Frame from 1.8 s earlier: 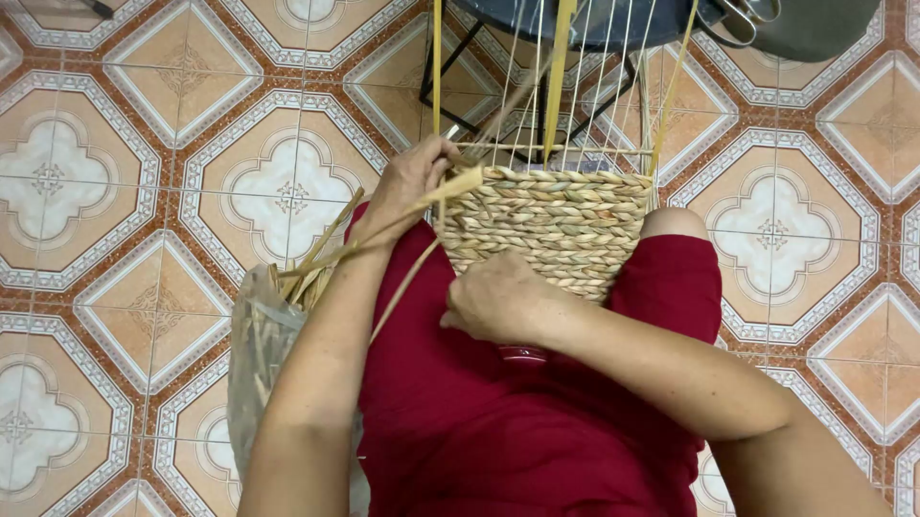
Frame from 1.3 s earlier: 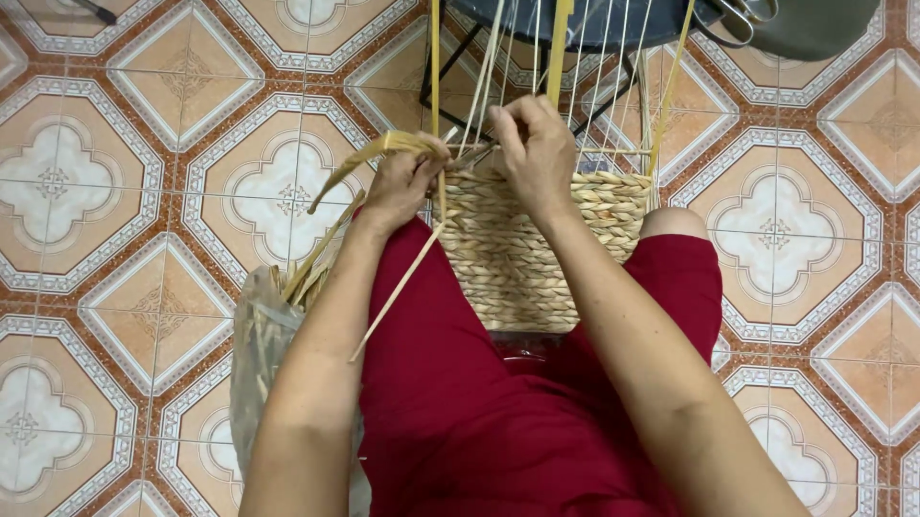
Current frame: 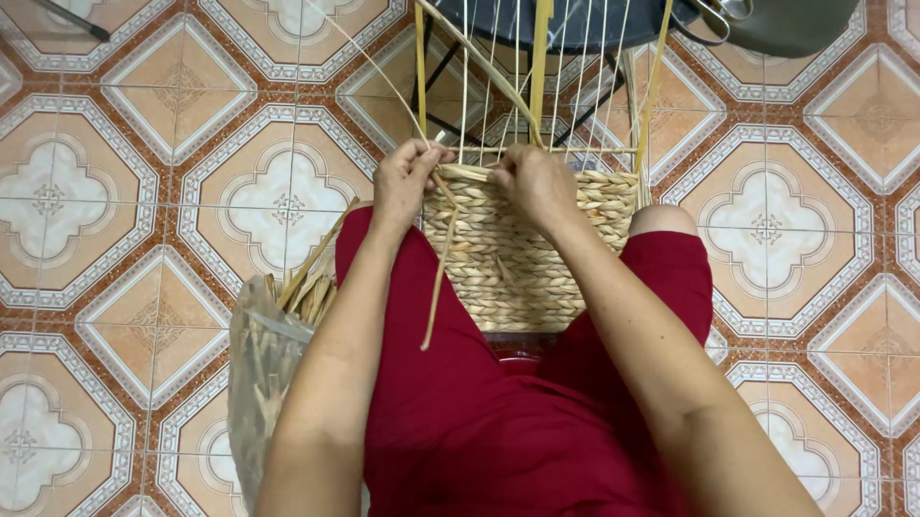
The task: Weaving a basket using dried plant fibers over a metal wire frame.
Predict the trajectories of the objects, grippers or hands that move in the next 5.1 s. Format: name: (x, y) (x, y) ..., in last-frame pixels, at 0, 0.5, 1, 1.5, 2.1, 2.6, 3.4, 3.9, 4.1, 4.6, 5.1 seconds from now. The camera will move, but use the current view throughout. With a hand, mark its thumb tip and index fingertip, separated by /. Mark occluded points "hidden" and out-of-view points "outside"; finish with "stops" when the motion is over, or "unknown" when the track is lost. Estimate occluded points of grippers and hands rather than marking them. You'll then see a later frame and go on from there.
woven basket on wire frame: (523, 241) (537, 238) (544, 241) (547, 240) (530, 236) stops
thin dried fiber strand: (440, 266) (435, 270) (432, 268) (430, 266) (442, 268) (471, 259) (460, 273) (558, 103) (537, 94) (466, 143) (493, 93)
broad dried fiber strand: (489, 69) (552, 74) (552, 74) (552, 74) (552, 74) (552, 74) (502, 74) (490, 59) (486, 79) (481, 220) (488, 216)
left hand: (436, 152)/(444, 153) (443, 157)/(447, 154) (445, 157)/(448, 153) (446, 154)/(449, 154) (448, 155)/(449, 152) (444, 157)/(439, 155) (443, 155)/(438, 154) (460, 151)/(454, 148) (452, 159)/(449, 157) (450, 164)/(455, 162) (474, 165)/(473, 162)
right hand: (491, 176)/(508, 177) (684, 222)/(681, 212) (688, 213)/(700, 213) (729, 217)/(731, 216) (567, 170)/(564, 188) (442, 182)/(457, 173) (443, 203)/(460, 182) (473, 159)/(481, 151) (506, 186)/(521, 192) (469, 133)/(467, 126) (485, 159)/(483, 148)

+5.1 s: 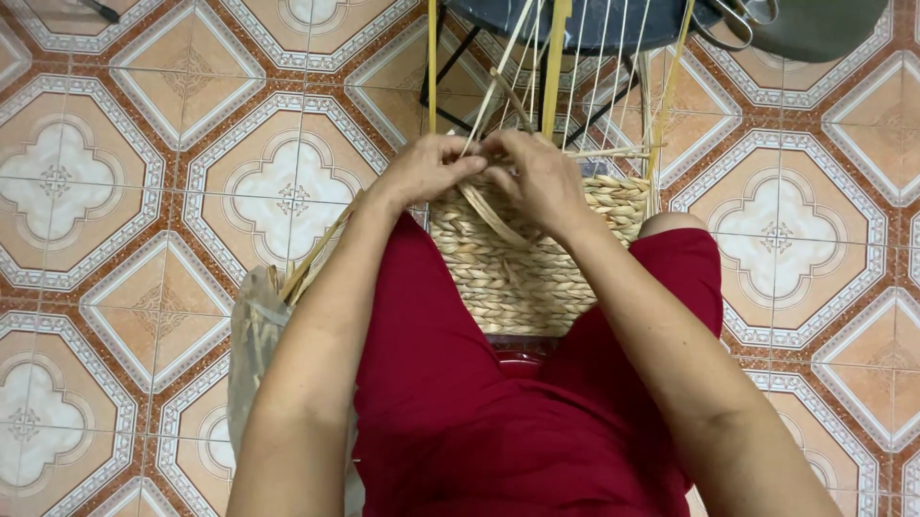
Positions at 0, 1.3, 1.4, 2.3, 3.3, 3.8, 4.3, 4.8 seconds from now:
thin dried fiber strand: (506, 93) (493, 172) (493, 173) (496, 175) (562, 187) (679, 253) (680, 258) (692, 262)
broad dried fiber strand: (496, 223) (549, 274) (549, 274) (549, 274) (549, 274) (549, 274) (549, 274) (526, 169)
long dried fiber strand: hidden hidden hidden (446, 168) outside (611, 221) (612, 224) (568, 209)
left hand: (483, 166)/(482, 163) (315, 237)/(293, 233) (338, 293)/(320, 297) (435, 186)/(449, 181) (479, 166)/(474, 158) (470, 176)/(465, 173) (477, 164)/(466, 157) (490, 175)/(488, 172)
right hand: (495, 161)/(493, 149) (507, 178)/(515, 173) (509, 180)/(514, 177) (516, 175)/(511, 183) (870, 74)/(871, 67) (480, 172)/(483, 157) (486, 156)/(492, 155) (533, 150)/(534, 149)

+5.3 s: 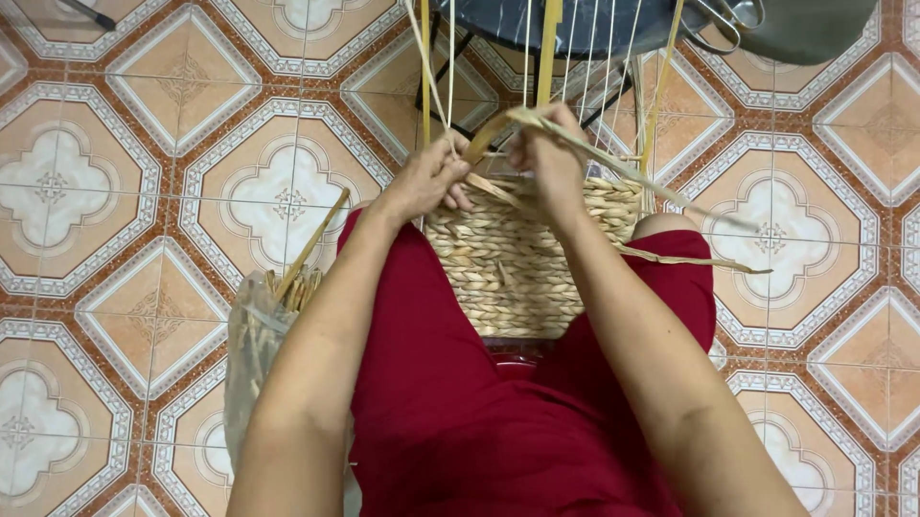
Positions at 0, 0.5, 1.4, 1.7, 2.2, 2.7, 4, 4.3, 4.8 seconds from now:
thin dried fiber strand: (654, 257) (654, 257) (672, 257) (698, 255) (583, 133) (603, 174) (555, 194) (532, 193) (547, 211)
broad dried fiber strand: (589, 148) (521, 110) (609, 160) (608, 148) (612, 164) (603, 157) (598, 109) (597, 119) (557, 170)
long dried fiber strand: (496, 191) (496, 191) (495, 182) (492, 173) (539, 142) hidden hidden hidden hidden
left hand: (464, 160)/(470, 159) (494, 175)/(500, 167) (486, 153)/(478, 152) (480, 152)/(478, 146) (491, 162)/(484, 163) (493, 163)/(500, 168) (512, 162)/(502, 167) (507, 166)/(505, 162) (517, 171)/(525, 168)
right hand: (527, 127)/(515, 136) (544, 161)/(542, 124) (507, 200)/(519, 168) (515, 167)/(521, 162) (518, 165)/(515, 163) (549, 158)/(527, 160) (588, 138)/(591, 135) (530, 146)/(527, 139) (573, 158)/(568, 142)

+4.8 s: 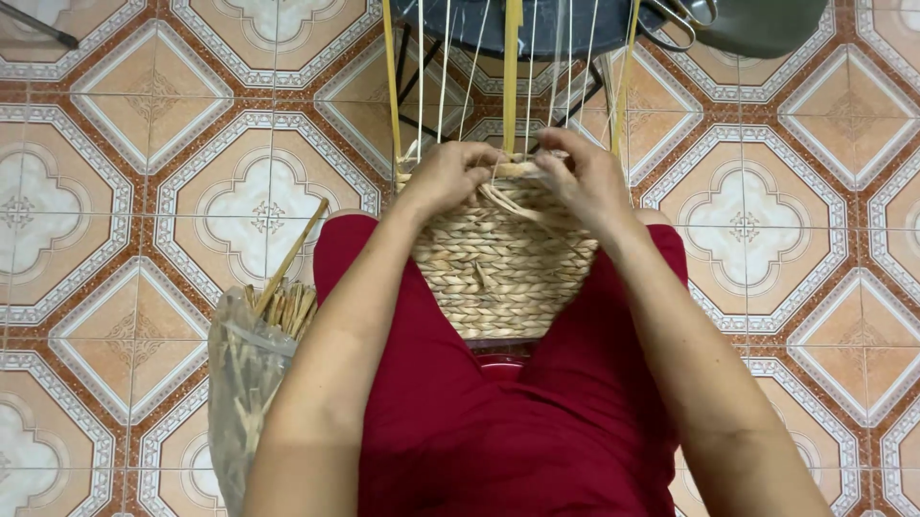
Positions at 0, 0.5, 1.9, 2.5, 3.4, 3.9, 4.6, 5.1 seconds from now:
thin dried fiber strand: (515, 210) (497, 193) (580, 89) (461, 189) (470, 212) (508, 167) (514, 185) (537, 205)
broad dried fiber strand: (520, 169) (512, 178) (525, 186) (564, 205) (626, 235) (630, 234) (624, 248) (631, 242)
long dried fiber strand: hidden hidden hidden hidden hidden hidden (429, 151) (522, 155)
left hand: (490, 171)/(497, 168) (478, 146)/(477, 148) (504, 182)/(496, 180) (499, 176)/(500, 172) (497, 178)/(490, 160) (495, 178)/(487, 167) (492, 169)/(485, 168) (486, 160)/(482, 163)
right hand: (542, 156)/(537, 141) (511, 196)/(534, 193) (547, 154)/(549, 143) (523, 166)/(524, 161) (530, 168)/(542, 174) (533, 165)/(543, 160) (537, 167)/(543, 167) (568, 161)/(568, 167)

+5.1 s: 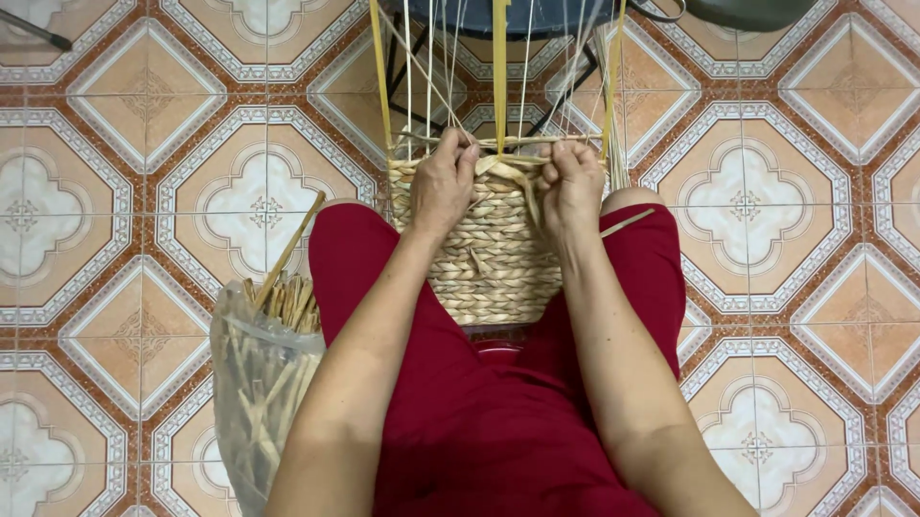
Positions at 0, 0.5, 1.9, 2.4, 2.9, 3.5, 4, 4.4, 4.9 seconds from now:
broad dried fiber strand: (622, 224) (631, 219) (657, 175) (537, 193) (564, 220) (523, 161) (639, 132) (565, 109) (662, 159)
long dried fiber strand: (510, 141) (548, 143) hidden (609, 120) (554, 159) (548, 164) (543, 167) (540, 170) (555, 187)
left hand: (474, 147)/(470, 150) (468, 142)/(469, 143) (509, 160)/(513, 152) (501, 149)/(503, 151) (521, 157)/(529, 155) (530, 163)/(530, 162) (527, 157)/(521, 163) (520, 151)/(523, 151) (534, 162)/(539, 163)
right hand: (557, 145)/(557, 151) (610, 143)/(599, 153) (552, 136)/(550, 127) (556, 108)/(545, 118) (564, 163)/(577, 158) (536, 166)/(538, 156) (551, 142)/(555, 133) (563, 119)/(560, 114) (616, 130)/(599, 102)

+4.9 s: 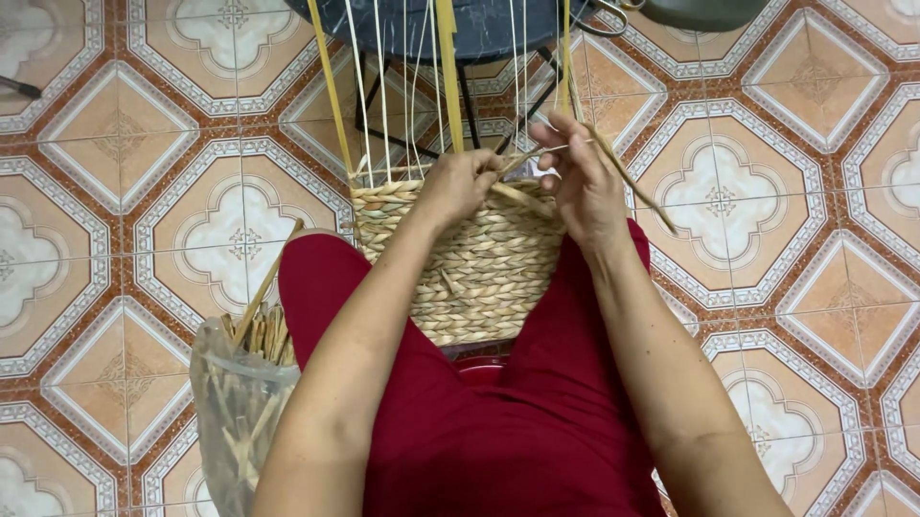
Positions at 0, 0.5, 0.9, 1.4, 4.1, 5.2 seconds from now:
broad dried fiber strand: (618, 165) (572, 93) (534, 175) (522, 173) (539, 182) hidden
left hand: (497, 176)/(502, 176) (504, 165)/(504, 177) (335, 141)/(344, 128) (292, 341)/(288, 340) (504, 176)/(497, 171) (504, 172)/(506, 166)
right hand: (568, 141)/(551, 114) (520, 178)/(525, 162) (526, 175)/(557, 174) (533, 174)/(555, 176) unknown

